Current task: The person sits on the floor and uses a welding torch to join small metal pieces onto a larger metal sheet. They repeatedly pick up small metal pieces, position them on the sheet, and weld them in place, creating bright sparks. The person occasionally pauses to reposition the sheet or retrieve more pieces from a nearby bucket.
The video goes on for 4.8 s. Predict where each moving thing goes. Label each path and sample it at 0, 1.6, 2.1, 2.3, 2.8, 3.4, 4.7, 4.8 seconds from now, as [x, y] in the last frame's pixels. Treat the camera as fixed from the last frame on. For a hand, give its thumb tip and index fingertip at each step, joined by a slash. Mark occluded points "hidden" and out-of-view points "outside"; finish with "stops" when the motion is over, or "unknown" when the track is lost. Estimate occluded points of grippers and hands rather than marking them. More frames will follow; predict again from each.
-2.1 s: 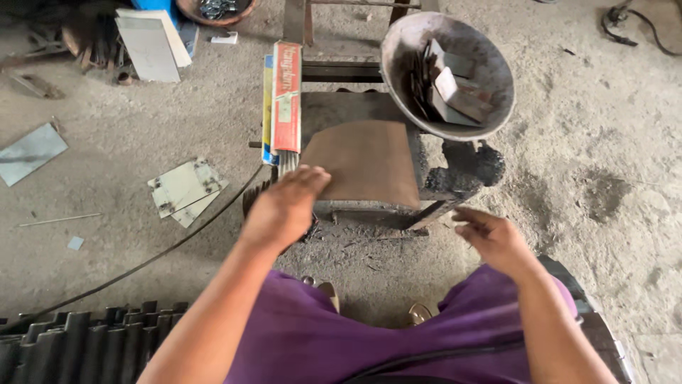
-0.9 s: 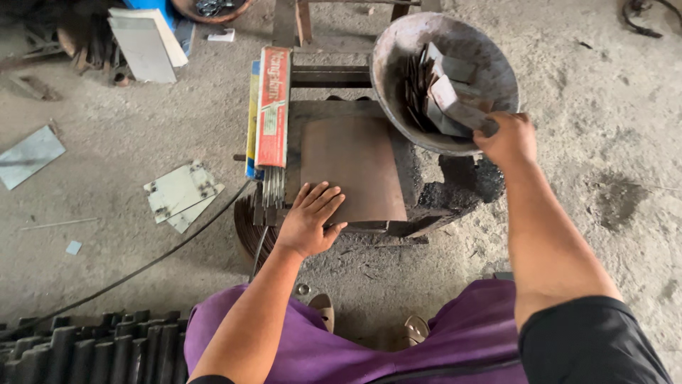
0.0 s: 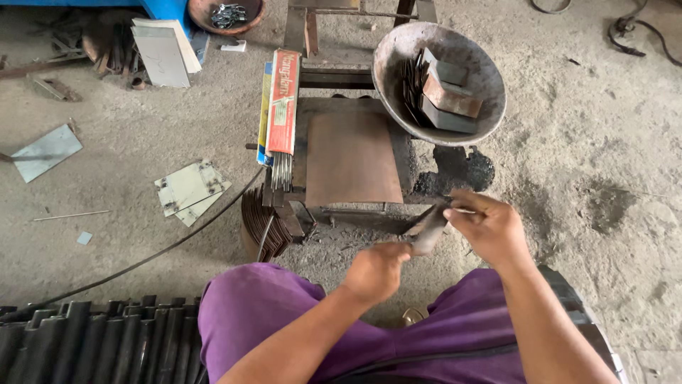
bent grey metal strip: [430, 228] [353, 207] [354, 206] [352, 206] stops
black welding electrode holder with cable: hidden hidden [541, 195] [514, 200] [468, 203] [482, 210] [426, 226] [426, 226]
left hand: [398, 253]/[408, 248] [352, 225]/[350, 216] stops
right hand: [450, 217]/[457, 200] [663, 213]/[652, 219] [547, 219]/[520, 206] [481, 222]/[505, 205] [445, 228]/[477, 222] [462, 237]/[487, 236] [406, 270]/[441, 225] [405, 268]/[441, 223]

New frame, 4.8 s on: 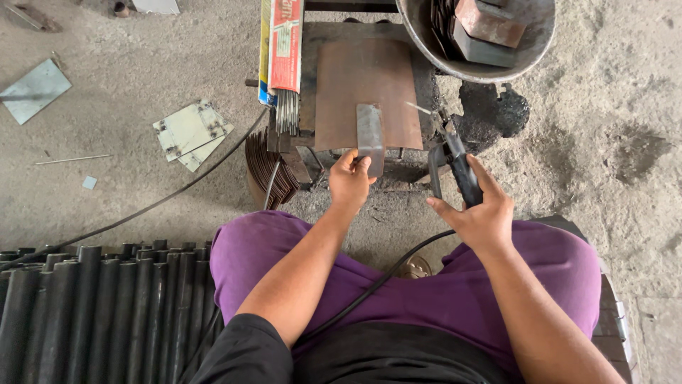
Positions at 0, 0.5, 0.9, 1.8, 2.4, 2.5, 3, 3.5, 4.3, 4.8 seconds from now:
black welding electrode holder with cable: [456, 158] [450, 161] [461, 156] [455, 155] [444, 155] [443, 155] [443, 154] [450, 154] [455, 156] [450, 160]
right hand: [430, 202]/[473, 155] [426, 205]/[466, 157] [437, 190]/[468, 162] [430, 194]/[465, 154] [419, 195]/[455, 154] [421, 194]/[456, 153] [432, 189]/[452, 155] stops

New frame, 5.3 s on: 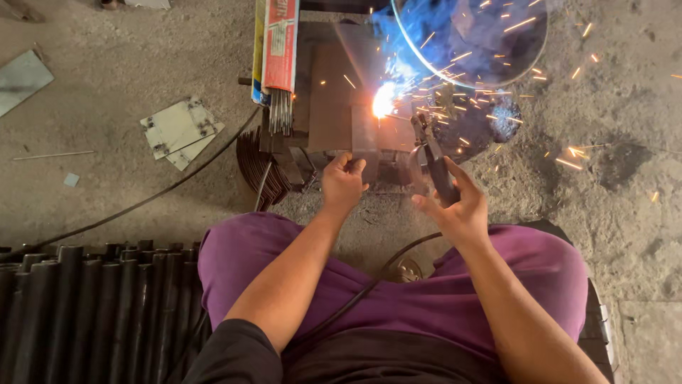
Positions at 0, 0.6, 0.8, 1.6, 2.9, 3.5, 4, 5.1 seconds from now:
bent grey metal strip: [364, 141] [365, 138] [368, 136] [381, 136] stops
black welding electrode holder with cable: [434, 160] [486, 144] [463, 148] [349, 197] [334, 186] [333, 190] [330, 187] [338, 189]
left hand: [363, 162]/[361, 156] [363, 157]/[365, 155] [358, 155]/[361, 155] [370, 163]/[373, 175] [373, 169]/[379, 176] [375, 169]/[378, 175] [374, 164]/[380, 168] [367, 163]/[378, 165]
right hand: [416, 199]/[444, 160] [482, 173]/[466, 148] [472, 185]/[450, 159] [360, 238]/[351, 204] [342, 220]/[330, 191] [344, 222]/[330, 196] [338, 220]/[325, 192] [340, 209]/[336, 189]

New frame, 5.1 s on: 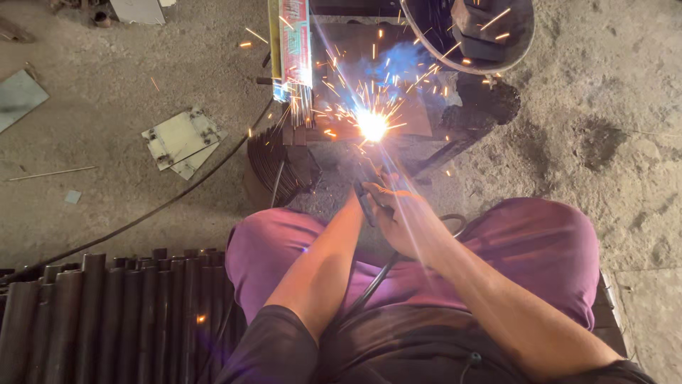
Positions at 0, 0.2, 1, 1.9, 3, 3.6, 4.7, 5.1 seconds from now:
black welding electrode holder with cable: [370, 183] [370, 178] [467, 168] hidden [461, 167] [467, 166] [462, 173] [458, 176]
left hand: [375, 164]/[385, 166] [372, 164]/[384, 165] [391, 170]/[370, 177] [395, 165]/[375, 157] [393, 168]/[378, 174] [393, 167]/[371, 174] [391, 169]/[369, 161] [391, 171]/[363, 167]
right hand: [373, 203]/[368, 184] [377, 199]/[370, 185] [459, 191]/[481, 160] [448, 192]/[465, 164] [445, 194]/[466, 161] [451, 190]/[473, 158] [444, 197]/[462, 167] [440, 196]/[462, 164]

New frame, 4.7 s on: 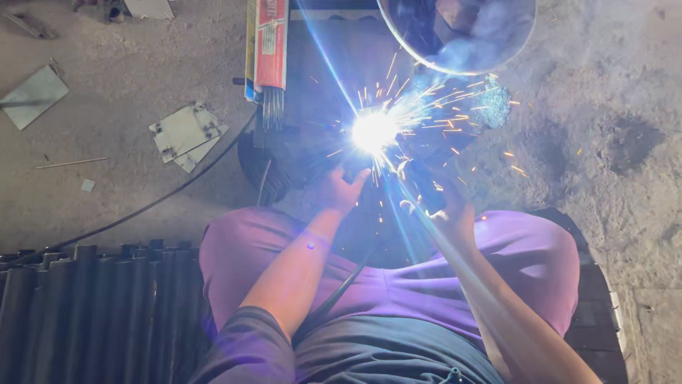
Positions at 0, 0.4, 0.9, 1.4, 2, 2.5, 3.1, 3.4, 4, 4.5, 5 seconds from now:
black welding electrode holder with cable: [424, 180] [419, 184] [421, 180] [363, 160] [333, 154] [334, 154] [334, 148] stops
left hand: [367, 173]/[348, 165] [367, 175]/[344, 171] [370, 174]/[351, 182] [374, 229]/[360, 211] [366, 228]/[357, 213] [364, 222]/[358, 209] [365, 220]/[362, 210] [366, 220]/[359, 206] stops
right hand: [405, 205]/[426, 173] [401, 204]/[425, 170] [408, 199]/[425, 171] [375, 192]/[372, 160] [336, 173]/[330, 146] [338, 171]/[334, 151] [341, 167]/[339, 144] [340, 169]/[333, 143] stops

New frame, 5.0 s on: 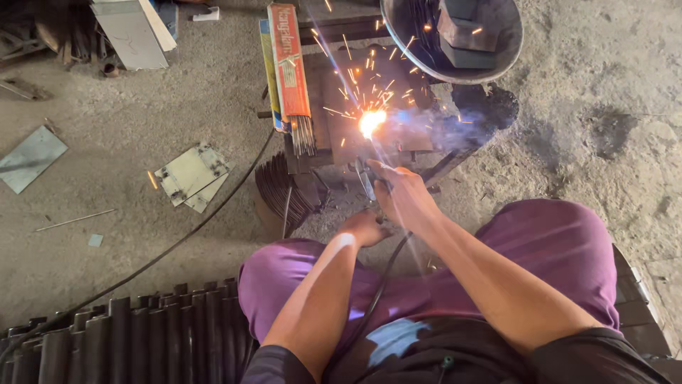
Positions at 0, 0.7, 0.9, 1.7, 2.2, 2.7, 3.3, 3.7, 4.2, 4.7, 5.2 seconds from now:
black welding electrode holder with cable: [373, 164] [374, 174] [374, 170] [375, 169] [373, 170] [376, 172] [391, 160] [442, 155] [423, 159] stops
left hand: [393, 234]/[381, 221] [392, 232]/[383, 219] [392, 233]/[381, 220] [389, 232]/[375, 220] [387, 231]/[377, 217] [386, 232]/[371, 221] [385, 233]/[370, 215] [390, 221]/[388, 184] [387, 225]/[388, 185] [381, 226]/[384, 187] [384, 225]/[382, 190]
right hand: [380, 186]/[370, 161] [379, 194]/[372, 179] [383, 196]/[374, 173] [382, 193]/[373, 167] [383, 179]/[374, 168] [385, 193]/[374, 170] [410, 177]/[406, 150] [439, 171]/[444, 164] [412, 181]/[426, 154] stops

